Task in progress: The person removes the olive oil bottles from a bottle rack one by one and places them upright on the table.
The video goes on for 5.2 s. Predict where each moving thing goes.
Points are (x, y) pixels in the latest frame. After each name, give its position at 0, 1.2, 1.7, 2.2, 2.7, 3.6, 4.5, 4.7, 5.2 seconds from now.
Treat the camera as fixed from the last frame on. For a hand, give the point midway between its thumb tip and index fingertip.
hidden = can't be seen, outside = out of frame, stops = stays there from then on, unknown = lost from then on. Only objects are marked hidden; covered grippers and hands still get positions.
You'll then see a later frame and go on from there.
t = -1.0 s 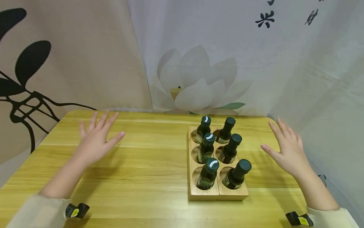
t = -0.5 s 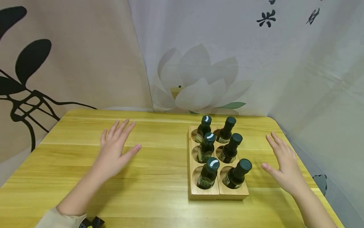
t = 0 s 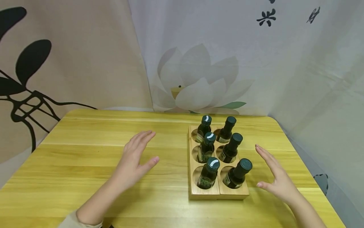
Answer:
square olive oil bottle with white-marked cap: (208, 174) (208, 174) (208, 174) (208, 174) (209, 174) (194, 146) (176, 127) (174, 126) (173, 130)
left hand: (154, 145) (203, 160) (209, 164) (212, 165) (213, 165) (194, 134) (173, 113) (172, 113) (171, 118)
right hand: (252, 165) (241, 175) stops

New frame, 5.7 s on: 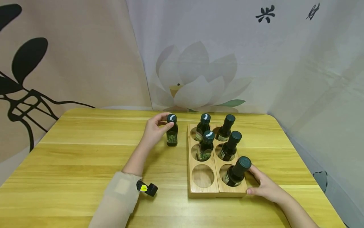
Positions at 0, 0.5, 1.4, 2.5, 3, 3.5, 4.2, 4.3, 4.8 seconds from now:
square olive oil bottle with white-marked cap: (205, 147) (205, 147) (205, 147) (205, 147) (201, 138) (188, 133) (163, 124) (160, 123) (152, 123)
left hand: (170, 119) (168, 114) (200, 129) (207, 135) (200, 125) (187, 118) (160, 108) (157, 106) (149, 107)

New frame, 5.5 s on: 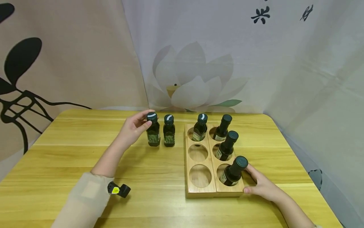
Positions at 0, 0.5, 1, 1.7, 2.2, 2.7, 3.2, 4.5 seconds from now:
square olive oil bottle with white-marked cap: (200, 128) (200, 128) (200, 128) (200, 128) (200, 128) (200, 128) (200, 127) (199, 118)
left hand: (150, 117) (149, 120) (148, 119) (164, 108) (193, 114) (201, 117) (202, 117) (201, 103)

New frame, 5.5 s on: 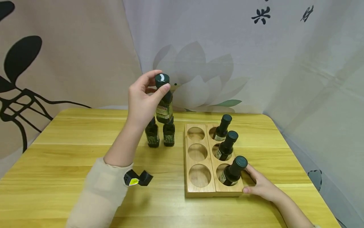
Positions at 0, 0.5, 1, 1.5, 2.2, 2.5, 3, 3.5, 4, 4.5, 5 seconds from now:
square olive oil bottle with white-marked cap: (164, 99) (137, 99) (127, 111) (130, 124) (131, 131) stops
left hand: (163, 80) (135, 77) (123, 91) (126, 108) (127, 118) (126, 116) (141, 108) (192, 127) (225, 148) (235, 158) (239, 162)

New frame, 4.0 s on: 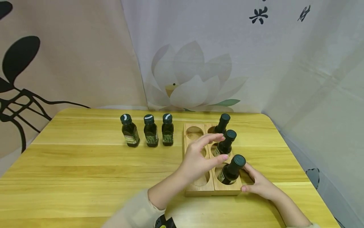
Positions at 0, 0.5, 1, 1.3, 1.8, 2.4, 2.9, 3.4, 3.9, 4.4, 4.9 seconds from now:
round dark olive oil bottle with plain cap: (231, 171) (231, 171) (231, 171) (230, 170) (230, 163) (220, 147) (197, 135) (171, 133) (167, 145) (166, 149) (166, 150)
left hand: (223, 147) (233, 157) (237, 161) (237, 159) (238, 151) (225, 133) (199, 119) (171, 117) (166, 130) (164, 137) (164, 138)

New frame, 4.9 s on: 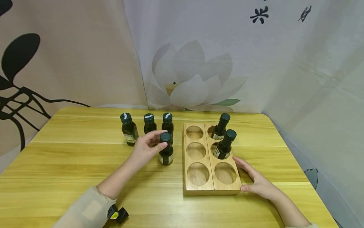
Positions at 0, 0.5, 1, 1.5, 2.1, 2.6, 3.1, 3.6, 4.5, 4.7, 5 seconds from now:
round dark olive oil bottle with plain cap: (225, 146) (225, 146) (225, 146) (225, 146) (225, 145) (224, 140) (220, 129) (192, 120) (145, 123) (145, 128) (144, 136)
left hand: (164, 137) (176, 126) (215, 133) (229, 132) (230, 134) (230, 127) (226, 114) (194, 102) (143, 104) (142, 111) (140, 121)

